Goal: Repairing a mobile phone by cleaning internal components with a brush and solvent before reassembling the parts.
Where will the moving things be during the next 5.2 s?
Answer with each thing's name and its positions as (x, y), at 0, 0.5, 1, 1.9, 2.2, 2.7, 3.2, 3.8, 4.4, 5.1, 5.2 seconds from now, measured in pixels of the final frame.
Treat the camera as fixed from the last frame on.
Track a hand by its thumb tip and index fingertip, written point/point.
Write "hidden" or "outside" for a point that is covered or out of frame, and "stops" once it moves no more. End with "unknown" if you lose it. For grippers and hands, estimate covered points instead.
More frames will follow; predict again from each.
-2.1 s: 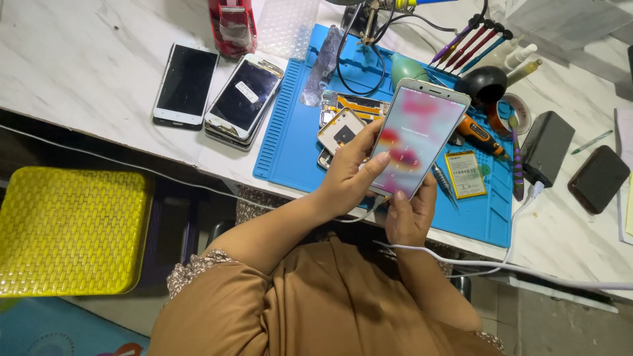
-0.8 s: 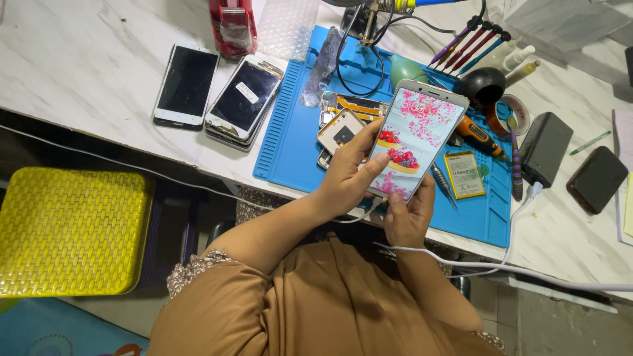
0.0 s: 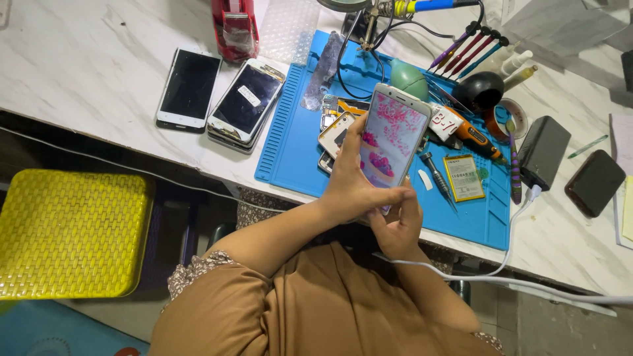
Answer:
opened Oppo phone with yellow-edged battery: (393, 138) (327, 143) (322, 147) (323, 156) (309, 146) (374, 169) (318, 112) (328, 115) (318, 111) stops
clear plastic solvent bottle: (497, 61) (497, 61) (497, 61) (497, 61) (497, 61) (497, 61) (497, 61) (497, 61) (497, 61) (517, 55) (520, 55)
left hand: (408, 191)/(368, 111) (299, 155)/(349, 96) (295, 165)/(342, 99) (296, 170)/(343, 108) (278, 157)/(326, 98) (351, 169)/(417, 176) (298, 119)/(345, 78) (306, 123)/(355, 84) (292, 106)/(332, 81) stops
right hand: (368, 209)/(395, 179) (346, 210)/(359, 208) (349, 202)/(356, 211) (352, 212)/(361, 224) (338, 221)/(353, 228) (417, 164)/(414, 177) outside/(484, 335) (545, 347)/(511, 332) (533, 92)/(551, 73) (489, 59)/(506, 48) (491, 55)/(508, 44)

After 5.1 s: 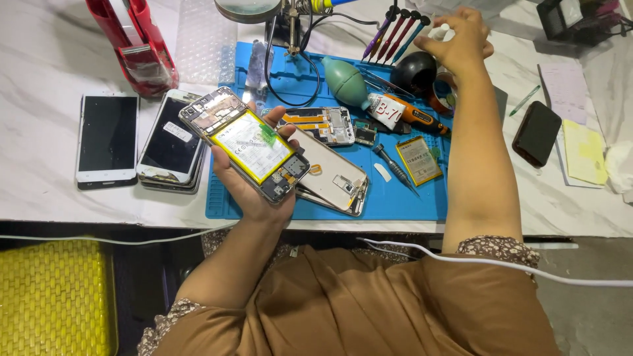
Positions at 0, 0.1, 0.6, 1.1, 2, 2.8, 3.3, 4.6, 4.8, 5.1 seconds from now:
opened Oppo phone with yellow-edged battery: (245, 144) (246, 145) (246, 143) (248, 145) (252, 144) (278, 144) (278, 144) (271, 103) (281, 103) (287, 110)
purple and green toothbrush: (465, 137) (465, 137) (465, 137) (465, 137) (434, 181) stops
clear plastic solvent bottle: (440, 35) (443, 33) (538, 55) (481, 133) (456, 181) (470, 169) (472, 167) (494, 126) (481, 130) (481, 129)
left hand: (216, 150)/(252, 106) (217, 150)/(252, 107) (217, 149)/(252, 107) (221, 150)/(253, 107) (225, 151)/(257, 110) (252, 137)/(290, 117) (251, 136)/(289, 114) (250, 106)/(277, 74) (262, 103)/(287, 73) (268, 109)/(295, 81)
right hand: (416, 41)/(430, 27) (416, 38)/(430, 23) (561, 26)/(582, 5) (465, 146)/(476, 137) (453, 191)/(458, 170) (467, 174)/(451, 160) (474, 160)/(450, 156) (487, 128)/(517, 112) (468, 134)/(494, 115) (465, 138)/(501, 106)

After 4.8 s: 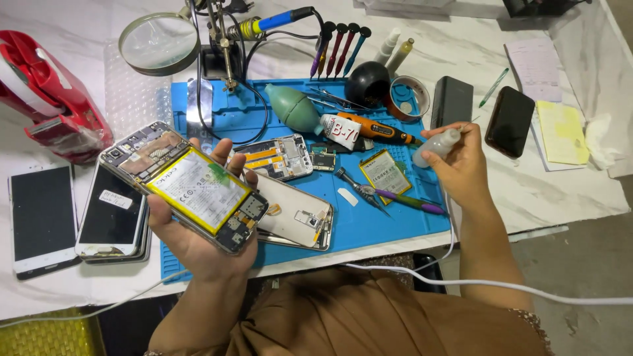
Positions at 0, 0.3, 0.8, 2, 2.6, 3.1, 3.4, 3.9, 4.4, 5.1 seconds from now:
opened Oppo phone with yellow-edged battery: (187, 186) (198, 188) (194, 199) (190, 208) (178, 213) (176, 215) (180, 214) (181, 215) (181, 215) (198, 209)
purple and green toothbrush: (402, 199) (402, 199) (402, 199) (307, 206) (305, 203) (303, 207) (306, 209) (305, 216) (306, 218) (310, 211)
left hand: (155, 201)/(195, 144) (167, 202)/(209, 148) (149, 203)/(204, 159) (140, 210)/(195, 168) (129, 227)/(177, 171) (129, 232)/(173, 171) (131, 228)/(178, 172) (134, 230)/(181, 173) (136, 228)/(183, 173) (150, 211)/(200, 172)
right hand: (424, 153)/(447, 132) (422, 157)/(453, 120) (426, 193)/(433, 182) (312, 201)/(287, 200) (306, 207)/(283, 202) (302, 209)/(280, 207) (305, 203)/(285, 206) (309, 199)/(288, 210) (311, 198)/(291, 209) (317, 191)/(295, 203)

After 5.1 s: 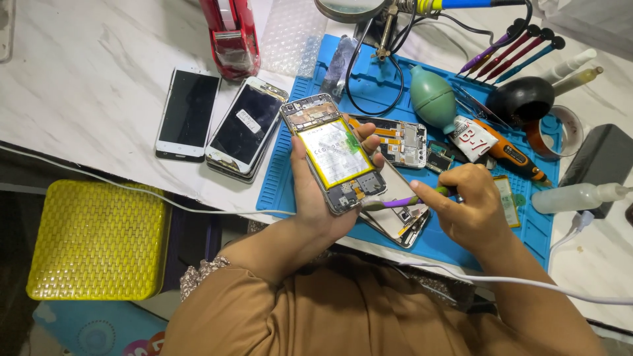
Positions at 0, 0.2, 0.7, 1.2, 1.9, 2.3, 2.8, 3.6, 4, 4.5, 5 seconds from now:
opened Oppo phone with yellow-edged battery: (332, 153) (332, 153) (326, 154) (326, 152) (318, 153) (327, 156) (325, 156) (306, 157) (291, 164) (297, 162) (314, 154)
purple and green toothbrush: (409, 201) (408, 202) (412, 196) (403, 201) (412, 200) (406, 198) (407, 194) (403, 206) (389, 217) (390, 216) (403, 201)
left hand: (295, 138)/(347, 120) (295, 138)/(345, 121) (290, 145)/(340, 121) (289, 146)/(340, 117) (280, 149)/(326, 114) (295, 159)/(343, 115) (290, 162)/(343, 118) (265, 159)/(306, 112) (250, 180)/(282, 117) (257, 172)/(290, 118) (272, 145)/(323, 121)
right hand: (438, 184)/(414, 186) (435, 184)/(413, 187) (439, 182)/(415, 186) (427, 186)/(408, 187) (428, 195)/(416, 183) (423, 197)/(409, 187) (425, 195)/(411, 185) (412, 216)/(405, 198) (398, 221)/(393, 204) (393, 223)/(389, 204) (407, 212)/(402, 196)

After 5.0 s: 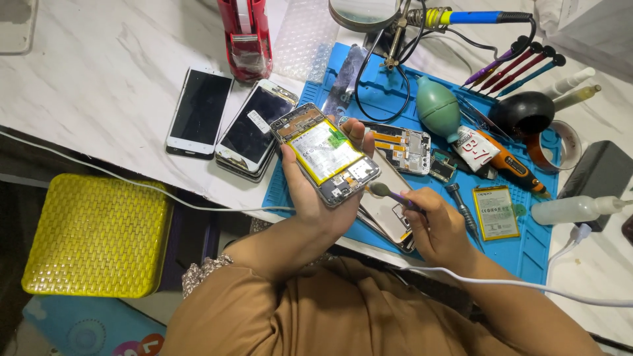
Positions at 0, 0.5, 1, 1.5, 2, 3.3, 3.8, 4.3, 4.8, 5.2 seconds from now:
opened Oppo phone with yellow-edged battery: (324, 153) (331, 154) (336, 155) (348, 158) (346, 157) (379, 176) (403, 115) (392, 71) (385, 158) (391, 163)
purple and green toothbrush: (408, 203) (410, 194) (408, 196) (412, 201) (413, 207) (431, 220) (485, 125) (491, 66) (436, 194) (439, 207)
left hand: (285, 143)/(334, 122) (290, 139)/(340, 124) (300, 136)/(348, 127) (314, 137)/(364, 135) (311, 133)/(365, 129) (348, 145)/(418, 161) (349, 161)/(381, 131) (330, 160)/(333, 110) (357, 148)/(381, 163) (374, 159)/(387, 162)
right hand: (412, 214)/(407, 198) (410, 199)/(406, 183) (408, 203)/(408, 187) (411, 207)/(408, 190) (411, 210)/(409, 195) (401, 214)/(404, 202) (421, 120)/(438, 115) (399, 77)/(410, 75) (404, 199)/(408, 167) (403, 194)/(411, 178)

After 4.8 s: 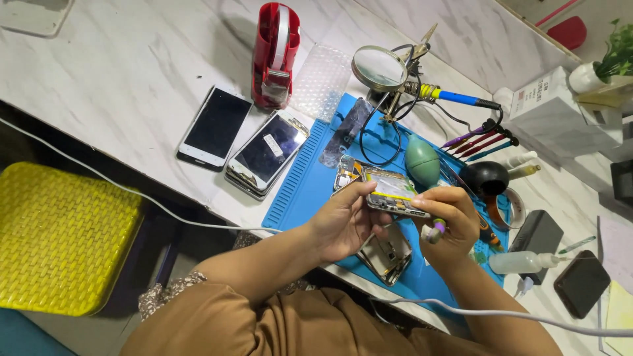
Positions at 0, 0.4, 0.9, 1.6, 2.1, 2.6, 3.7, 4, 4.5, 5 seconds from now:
opened Oppo phone with yellow-edged battery: (396, 191) (397, 197) (403, 199) (405, 197) (405, 196) (398, 192) (368, 164) stops
purple and green toothbrush: (439, 225) (439, 237) (446, 245) (455, 229) (458, 235) (454, 229) (405, 216) (406, 214) (416, 208) (462, 186)
left hand: (371, 179)/(388, 196) (381, 192)/(389, 197) (387, 196)/(398, 193) (387, 189)/(398, 190) (387, 188)/(399, 184) (390, 190)/(396, 191) (367, 177)/(370, 168) stops
right hand: (414, 227)/(415, 201) (409, 223)/(416, 211) (415, 227)/(418, 218) (422, 214)/(425, 209) (418, 220)/(423, 217) (427, 225)/(438, 209) (416, 224)/(413, 218) (415, 222)/(415, 215) (423, 218)/(421, 210) (462, 203)/(454, 199)

